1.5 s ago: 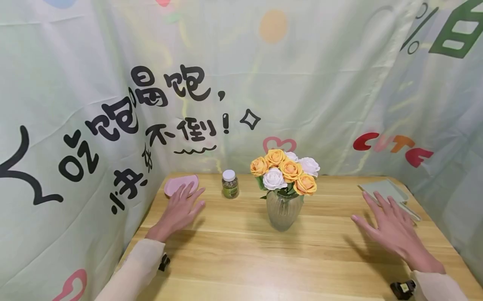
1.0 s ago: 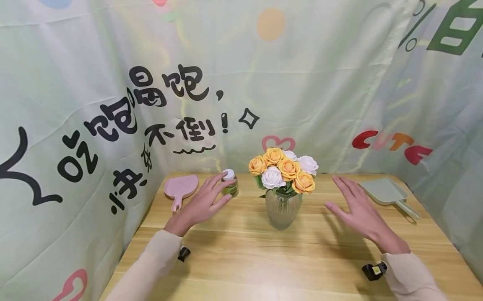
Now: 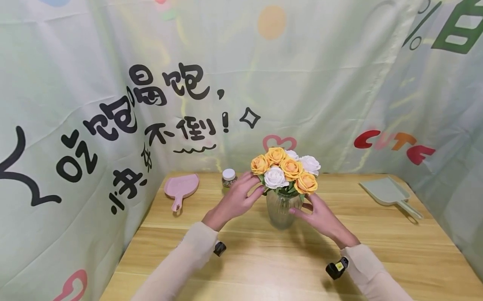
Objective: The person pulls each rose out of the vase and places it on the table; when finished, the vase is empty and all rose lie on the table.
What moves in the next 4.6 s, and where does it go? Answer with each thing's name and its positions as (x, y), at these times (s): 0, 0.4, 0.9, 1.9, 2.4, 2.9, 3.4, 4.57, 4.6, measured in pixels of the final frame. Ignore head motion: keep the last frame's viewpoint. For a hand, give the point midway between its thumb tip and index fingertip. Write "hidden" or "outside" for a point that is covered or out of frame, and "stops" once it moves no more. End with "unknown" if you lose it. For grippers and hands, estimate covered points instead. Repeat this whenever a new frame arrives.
orange rose: (260, 165) (255, 158) (241, 133) (189, 109) (193, 155) (197, 188) (198, 201) stops
left hand: (270, 185) (268, 175) (261, 154) (212, 130) (204, 175) (203, 206) (203, 221) (201, 210) (202, 208)

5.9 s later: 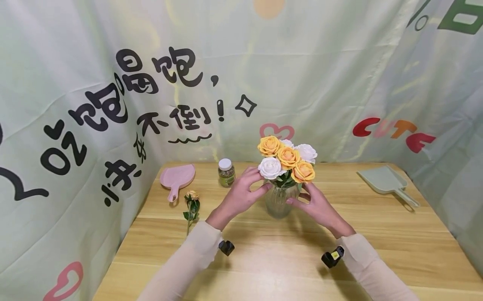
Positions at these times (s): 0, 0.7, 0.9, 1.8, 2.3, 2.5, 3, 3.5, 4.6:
white rose: (270, 168) (245, 135) (238, 131) (201, 147) (210, 191) (213, 194) stops
left hand: (276, 183) (263, 155) (256, 148) (212, 171) (216, 208) (219, 210) (217, 210) (217, 211) (276, 167)

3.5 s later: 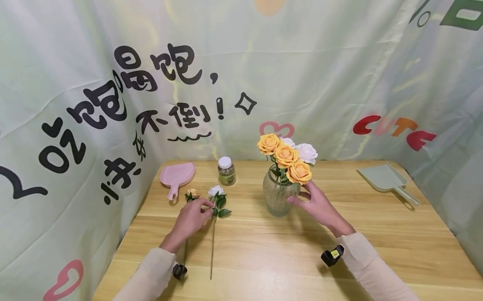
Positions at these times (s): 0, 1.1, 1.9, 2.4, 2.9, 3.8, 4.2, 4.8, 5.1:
orange rose: (269, 144) (271, 141) (247, 117) (226, 104) (182, 95) (242, 181) (245, 191) stops
left hand: (216, 209) (276, 165) (264, 136) (248, 122) (210, 115) (240, 198) (246, 208) (251, 214) (258, 191)

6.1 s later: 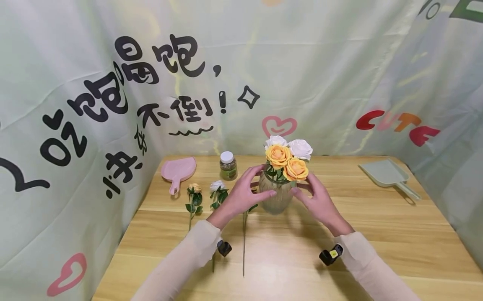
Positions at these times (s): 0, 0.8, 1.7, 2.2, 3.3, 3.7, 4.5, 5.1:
orange rose: (296, 170) (292, 168) (363, 118) (420, 109) (311, 182) (303, 186) stops
right hand: (297, 177) (291, 182) (345, 138) (391, 131) (315, 196) (308, 202) (313, 172) (293, 171)

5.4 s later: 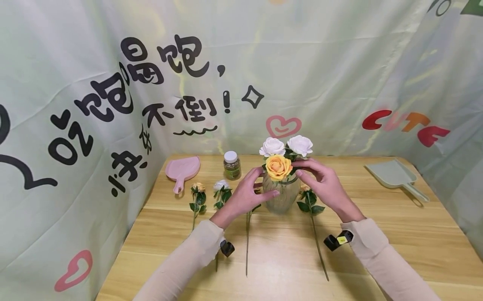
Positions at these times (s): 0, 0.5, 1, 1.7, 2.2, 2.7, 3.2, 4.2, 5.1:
white rose: (300, 145) (319, 126) (364, 99) (422, 101) (384, 141) (350, 174) (332, 188) stops
right hand: (299, 169) (312, 152) (343, 128) (393, 129) (378, 165) (353, 195) (341, 205) (351, 190) (299, 180)

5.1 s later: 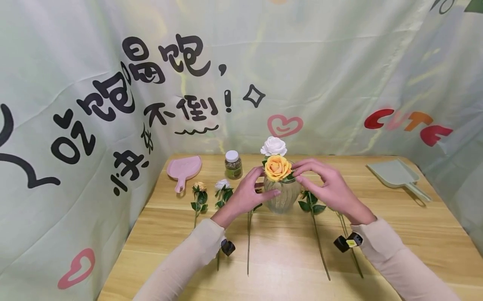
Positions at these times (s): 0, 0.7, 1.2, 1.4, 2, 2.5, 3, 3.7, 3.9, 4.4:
orange rose: (278, 168) (272, 162) (311, 132) (328, 125) (404, 93) (476, 97) (430, 154) (375, 187) (367, 186) (364, 188)
right hand: (301, 179) (283, 178) (307, 155) (319, 146) (375, 119) (452, 123) (424, 175) (381, 204) (373, 203) (370, 201)

